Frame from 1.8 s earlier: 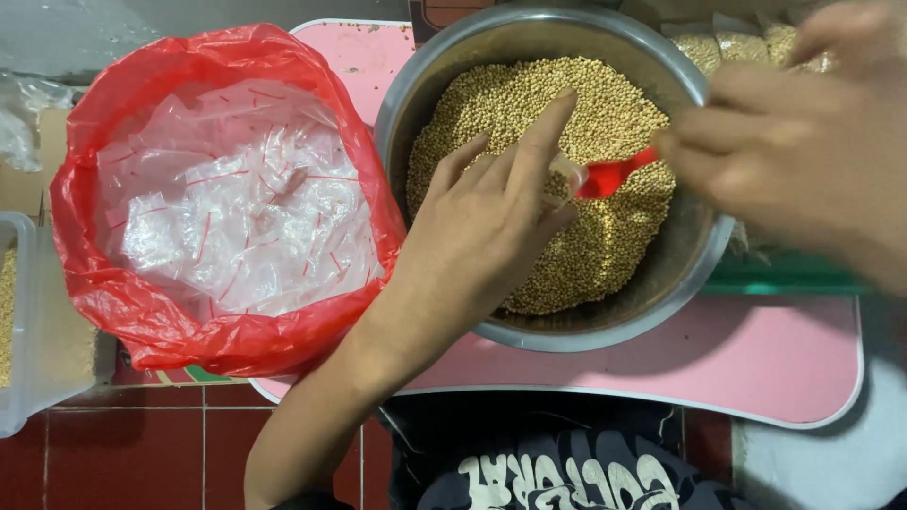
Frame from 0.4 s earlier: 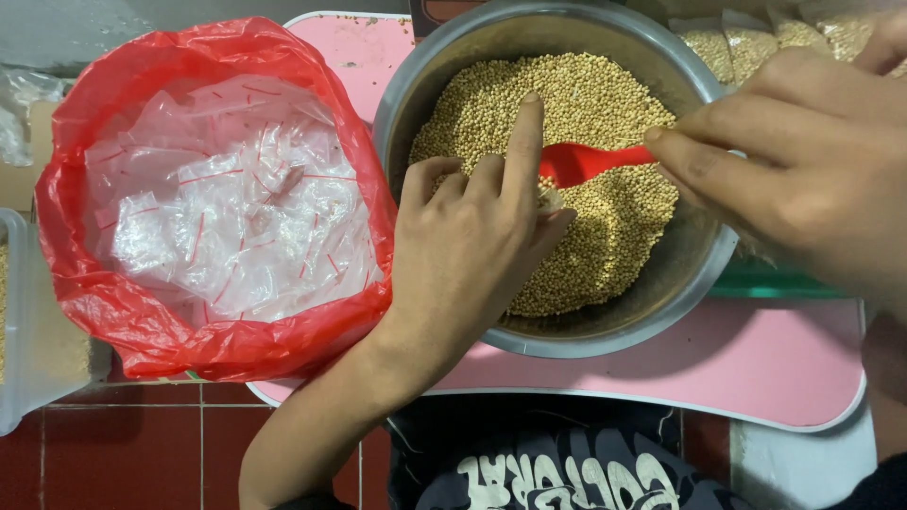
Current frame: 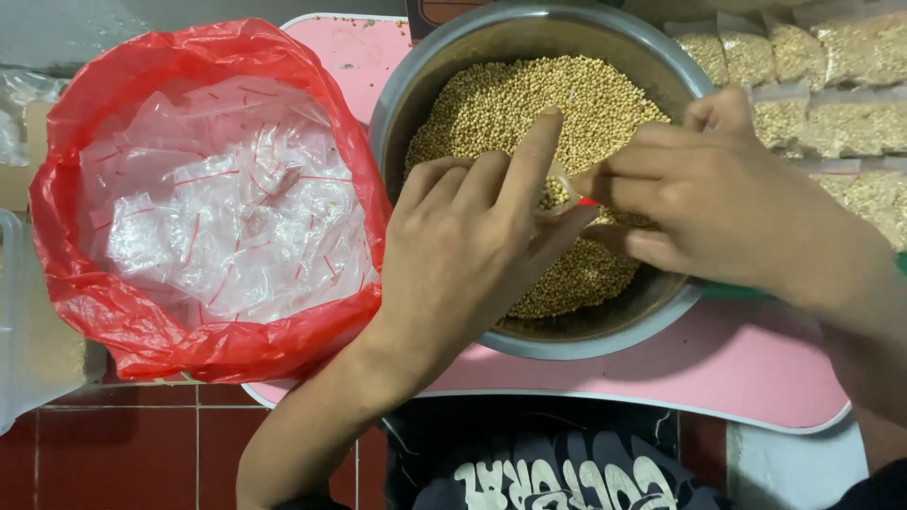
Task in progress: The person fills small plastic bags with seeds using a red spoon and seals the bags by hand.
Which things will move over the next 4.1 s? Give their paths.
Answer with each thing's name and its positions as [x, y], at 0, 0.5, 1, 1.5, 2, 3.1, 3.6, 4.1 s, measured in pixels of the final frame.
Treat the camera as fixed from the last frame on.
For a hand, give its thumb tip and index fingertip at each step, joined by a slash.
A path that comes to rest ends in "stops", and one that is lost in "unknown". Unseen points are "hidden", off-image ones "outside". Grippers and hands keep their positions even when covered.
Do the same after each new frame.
small clear zip bag: [556, 194] [530, 177] [546, 214] [610, 199] [605, 211] [605, 227] [606, 247] [603, 238]
left hand: [600, 196]/[549, 112] [571, 190]/[523, 103] [610, 216]/[546, 116] [574, 206]/[587, 169] [602, 212]/[611, 172] [589, 204]/[583, 219] [577, 221]/[576, 232] [582, 221]/[566, 223]
right hand: [610, 231]/[621, 211] [565, 248]/[557, 246] [563, 261]/[574, 251] [581, 262]/[573, 175] [611, 197]/[626, 208] [615, 232]/[628, 221] [626, 246]/[627, 238] [643, 240]/[645, 232]

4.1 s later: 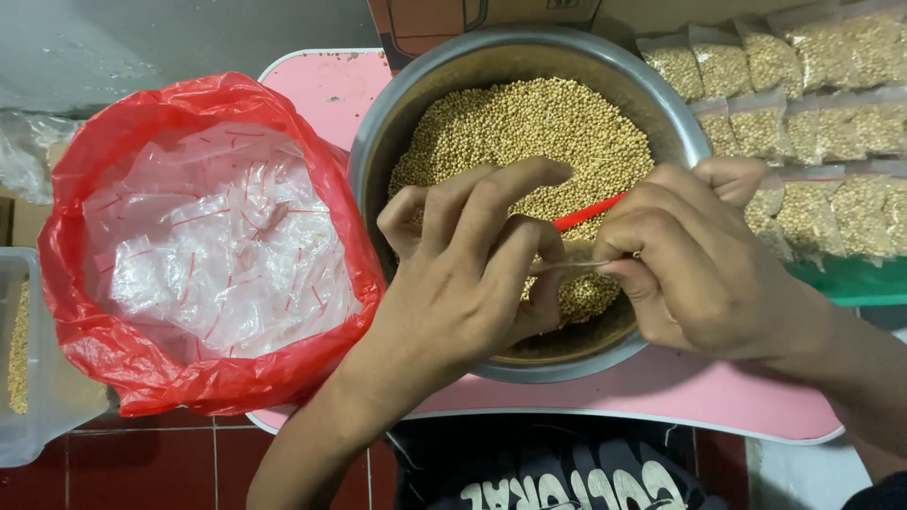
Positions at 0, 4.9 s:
left hand: [549, 251]/[531, 255] [191, 286]/[207, 293]

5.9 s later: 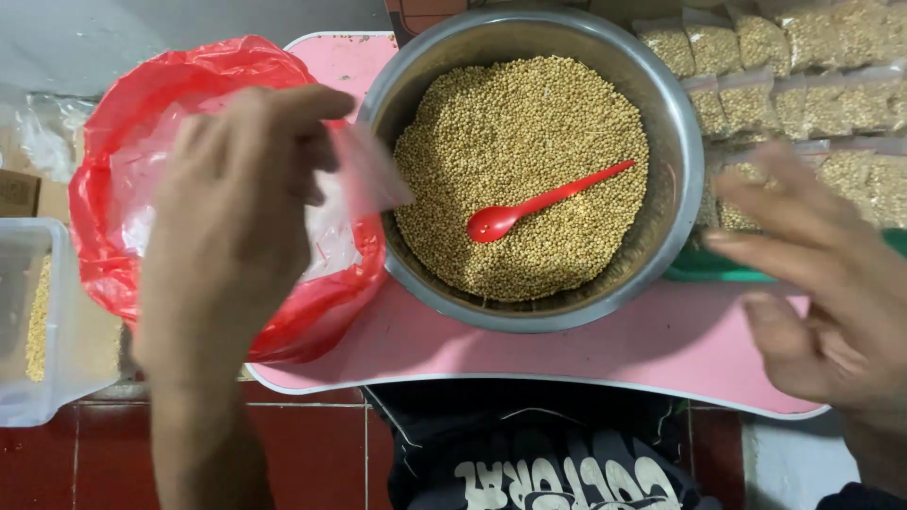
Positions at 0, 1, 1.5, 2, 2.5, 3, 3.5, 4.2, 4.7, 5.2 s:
red plastic spoon: [543, 201] [543, 201] [543, 201] [543, 201] [525, 206] [515, 208] [621, 182] [563, 156] [591, 152] [548, 160]
small clear zip bag: [368, 167] [580, 160] [611, 169] [597, 200] [586, 205] [482, 168] [482, 152] [497, 173] [498, 177] [501, 179]
left hand: [311, 140]/[338, 105] [546, 183]/[515, 170] [606, 184]/[597, 130] [576, 182]/[572, 170] [601, 228]/[569, 163] [442, 193]/[512, 139] [457, 204]/[507, 114] [529, 199]/[476, 152] [523, 198]/[468, 174] [513, 188]/[471, 181]
right hand: [752, 296]/[733, 228] [624, 152]/[637, 152] [599, 193]/[599, 183] [589, 244]/[584, 246] [595, 257]/[554, 263] [567, 218]/[558, 213] [663, 198]/[700, 196] [569, 173]/[615, 176] [604, 174]/[639, 176] [612, 123]/[626, 167]

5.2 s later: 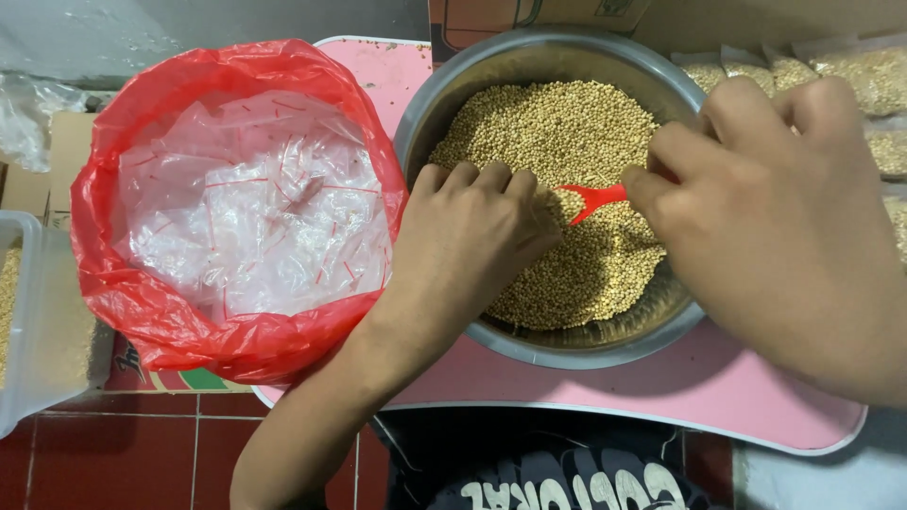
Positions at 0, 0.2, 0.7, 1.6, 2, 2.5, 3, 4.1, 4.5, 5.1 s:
red plastic spoon: [612, 195] [624, 186] [550, 171] [604, 214] [640, 178] [579, 207] [602, 177] [602, 198] [593, 222] [611, 201]
left hand: [556, 217]/[514, 206] [532, 197]/[508, 208] [541, 202]/[501, 208] [565, 231]/[498, 212] [564, 223]/[500, 216] [568, 228]/[505, 214] [572, 228]/[500, 218] [564, 221]/[493, 221] [553, 196]/[495, 220] [565, 213]/[494, 222]
right hand: [671, 160]/[683, 205] [699, 157]/[714, 208] [560, 182]/[582, 174] [621, 218]/[635, 208] [642, 197]/[660, 180] [577, 220]/[581, 203] [598, 196]/[598, 171] [620, 210]/[632, 192] [623, 230]/[634, 237] [612, 220]/[617, 198]

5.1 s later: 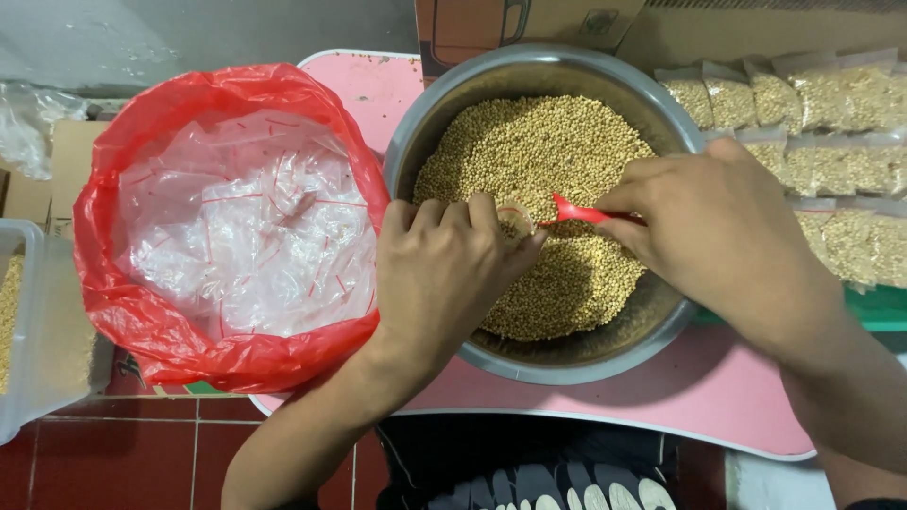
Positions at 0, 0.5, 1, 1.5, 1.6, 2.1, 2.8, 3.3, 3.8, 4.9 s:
red plastic spoon: [590, 215] [591, 208] [591, 195] [574, 217] stops
small clear zip bag: [513, 224] [514, 226] [516, 223] [521, 219] [521, 219] [546, 218] [546, 216] [545, 210] [552, 214] [543, 212]
left hand: [545, 226]/[475, 236] [545, 230]/[478, 238] [549, 229]/[476, 238] [550, 216]/[482, 239] [550, 217]/[484, 235] [549, 200]/[511, 226] [531, 211]/[523, 217] [536, 198]/[516, 210] [536, 200]/[517, 215] [531, 205]/[517, 214]
right hand: [592, 233]/[597, 210] [604, 228]/[607, 201] [604, 187]/[623, 201] [543, 248]/[524, 208] [545, 234]/[522, 209] [560, 214]/[551, 204] [569, 229]/[542, 199] [557, 215]/[557, 202] [553, 224]/[548, 206] [555, 218]/[554, 201]

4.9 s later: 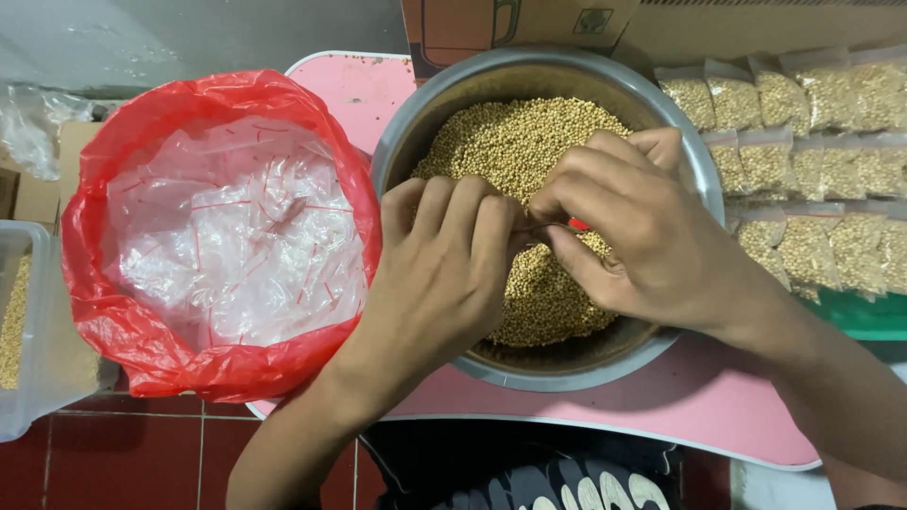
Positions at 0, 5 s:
left hand: [514, 225]/[501, 233] [240, 221]/[240, 177]
right hand: [542, 235]/[540, 218] [847, 423]/[801, 355]

